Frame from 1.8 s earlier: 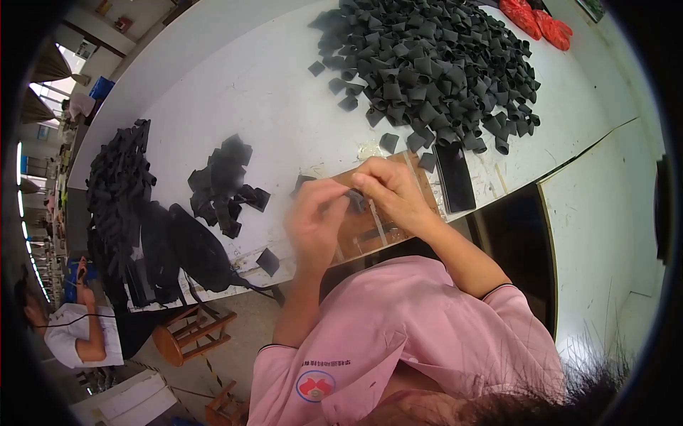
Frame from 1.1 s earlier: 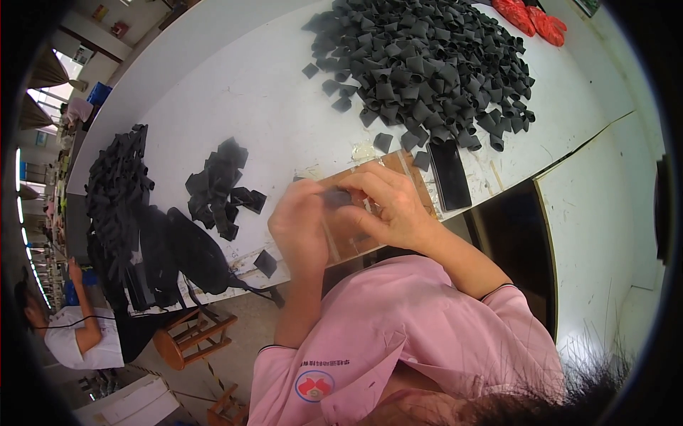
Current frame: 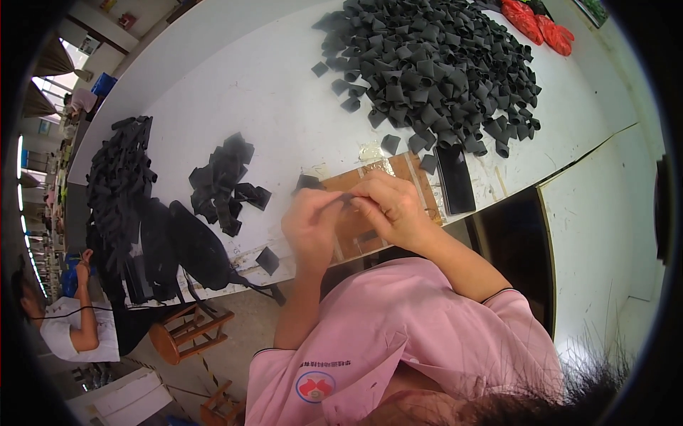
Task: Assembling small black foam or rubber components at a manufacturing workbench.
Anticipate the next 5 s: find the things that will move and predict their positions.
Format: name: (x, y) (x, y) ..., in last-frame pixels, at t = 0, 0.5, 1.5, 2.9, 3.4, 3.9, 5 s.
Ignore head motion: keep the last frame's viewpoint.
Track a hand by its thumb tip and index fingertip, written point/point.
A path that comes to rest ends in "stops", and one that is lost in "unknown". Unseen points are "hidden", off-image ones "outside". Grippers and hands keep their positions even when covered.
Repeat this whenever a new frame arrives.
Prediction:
small black fabric sleeve piece: (341, 200) (353, 196) (362, 195) (359, 199) stops

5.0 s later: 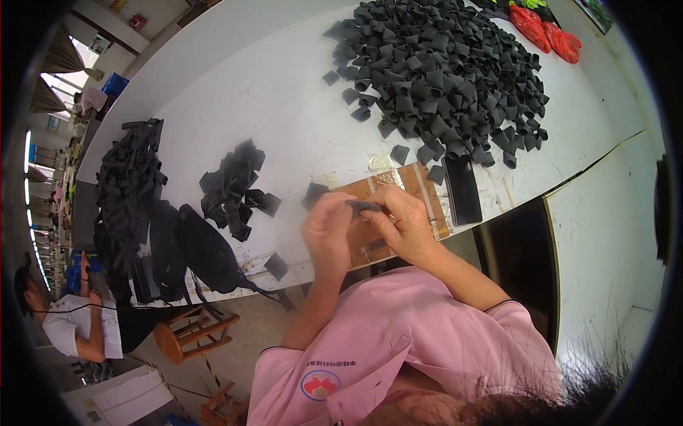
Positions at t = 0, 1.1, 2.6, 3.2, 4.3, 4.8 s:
small black fabric sleeve piece: (364, 207) (366, 201) (345, 255) (339, 236) (306, 260) (276, 264)
left hand: (344, 205)/(350, 201) (355, 203)/(354, 201) (343, 245)/(344, 239) (326, 236)/(324, 223) (298, 265)/(297, 262) (349, 210)/(333, 209)
right hand: (367, 214)/(370, 208) (370, 210)/(374, 207) (366, 250)/(363, 244) (345, 246)/(347, 233) (334, 251)/(350, 265) (361, 253)/(372, 257)

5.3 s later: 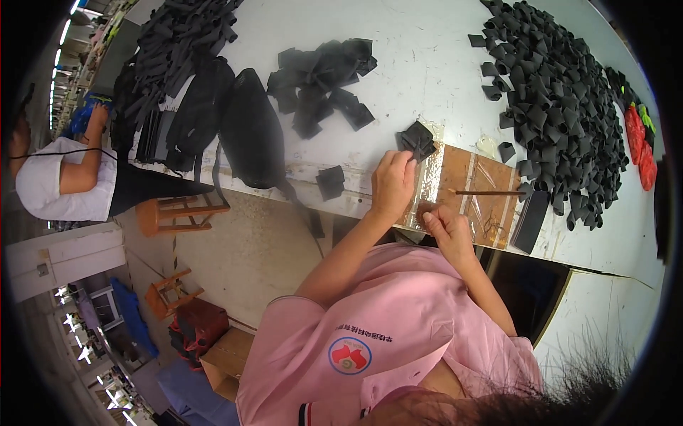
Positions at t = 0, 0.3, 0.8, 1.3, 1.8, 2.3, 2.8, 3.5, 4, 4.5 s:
small black fabric sleeve piece: (411, 149) (407, 156) (407, 156) (410, 156) (458, 227) (470, 213) (477, 208) (492, 194) (493, 181) (484, 186)
left hand: (413, 167)/(410, 158) (375, 178)/(368, 164) (408, 177)/(406, 162) (412, 169)/(411, 161) (440, 215)/(446, 216) (460, 209)/(460, 207) (466, 202)/(464, 189) (475, 187)/(481, 171) (472, 165)/(475, 161) (460, 174)/(462, 168)
right hand: (427, 217)/(433, 225) (421, 218)/(427, 225) (423, 215)/(426, 219) (437, 219)/(441, 223) (465, 211)/(450, 214) (476, 214)/(474, 204) (482, 208)/(488, 202) (503, 181)/(494, 197) (493, 203)/(512, 191) (496, 193)/(503, 187)

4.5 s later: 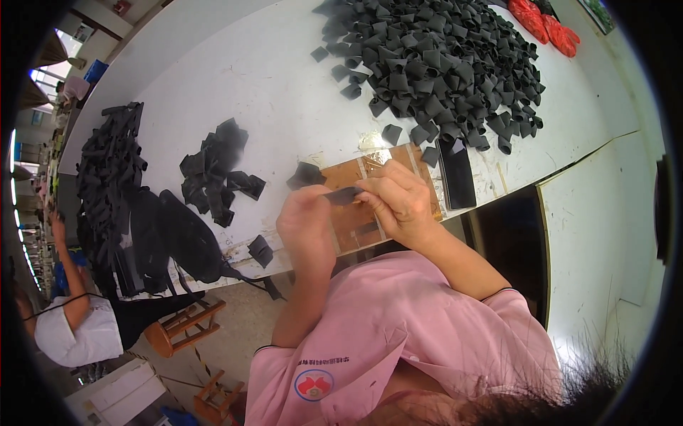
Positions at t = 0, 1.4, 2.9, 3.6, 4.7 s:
small black fabric sleeve piece: (343, 196) (336, 220) (361, 223) (358, 195) (354, 194)
left hand: (319, 199)/(320, 193) (337, 229)/(337, 223) (345, 227)/(340, 208) (341, 195)/(340, 179) (334, 186)/(333, 169)
right hand: (362, 193)/(363, 184) (352, 231)/(349, 221) (370, 217)/(371, 206) (364, 178)/(368, 200) (366, 187)/(359, 172)

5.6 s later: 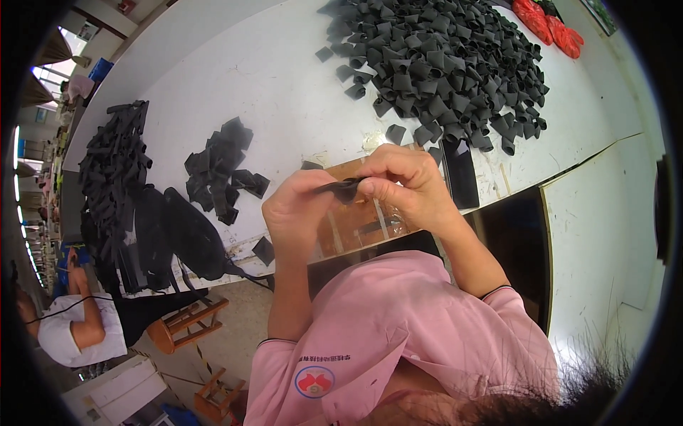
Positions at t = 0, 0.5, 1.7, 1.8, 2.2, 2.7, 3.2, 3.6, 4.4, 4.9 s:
small black fabric sleeve piece: (341, 189) (348, 186) (351, 190) (349, 191) (349, 182) (360, 176) (363, 185) (363, 182) (360, 197) (355, 199)
left hand: (331, 194)/(326, 183) (330, 190)/(326, 179) (339, 196)/(334, 180) (342, 196)/(338, 180) (337, 190)/(333, 177) (352, 197)/(346, 191) (352, 203)/(348, 197) (346, 200)/(348, 194) (351, 206)/(346, 208) (345, 219)/(346, 216)
right hand: (362, 190)/(361, 179) (375, 181)/(372, 185) (370, 193)/(372, 190) (370, 192)/(372, 190) (370, 189)/(372, 185) (364, 201)/(367, 187) (376, 199)/(376, 192) (366, 207)/(367, 193) (378, 207)/(377, 196) (376, 212)/(380, 206)

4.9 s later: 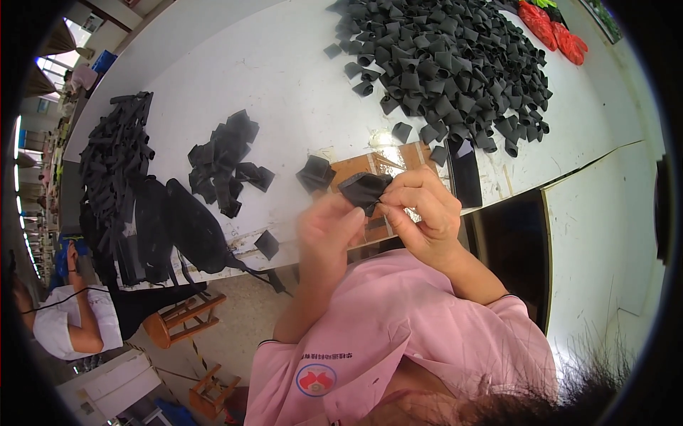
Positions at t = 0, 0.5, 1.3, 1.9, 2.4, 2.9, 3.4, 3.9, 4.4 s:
small black fabric sleeve piece: (365, 191) (368, 192) (374, 193) (373, 192) (378, 193) (361, 199) (354, 218) (360, 227) (353, 218)
left hand: (354, 210)/(355, 208) (365, 218)/(364, 219) (368, 222)/(363, 223) (367, 221)/(364, 224) (369, 219)/(366, 223) (346, 208)/(355, 211) (320, 224)/(339, 219) (333, 219)/(334, 210) (345, 221)/(345, 219)
right hand: (385, 204)/(390, 198) (390, 221)/(385, 202) (388, 215)/(394, 212) (385, 221)/(385, 211) (392, 207)/(394, 203) (374, 225)/(378, 205) (367, 218)/(363, 203) (366, 234)/(361, 235) (365, 215)/(361, 210)

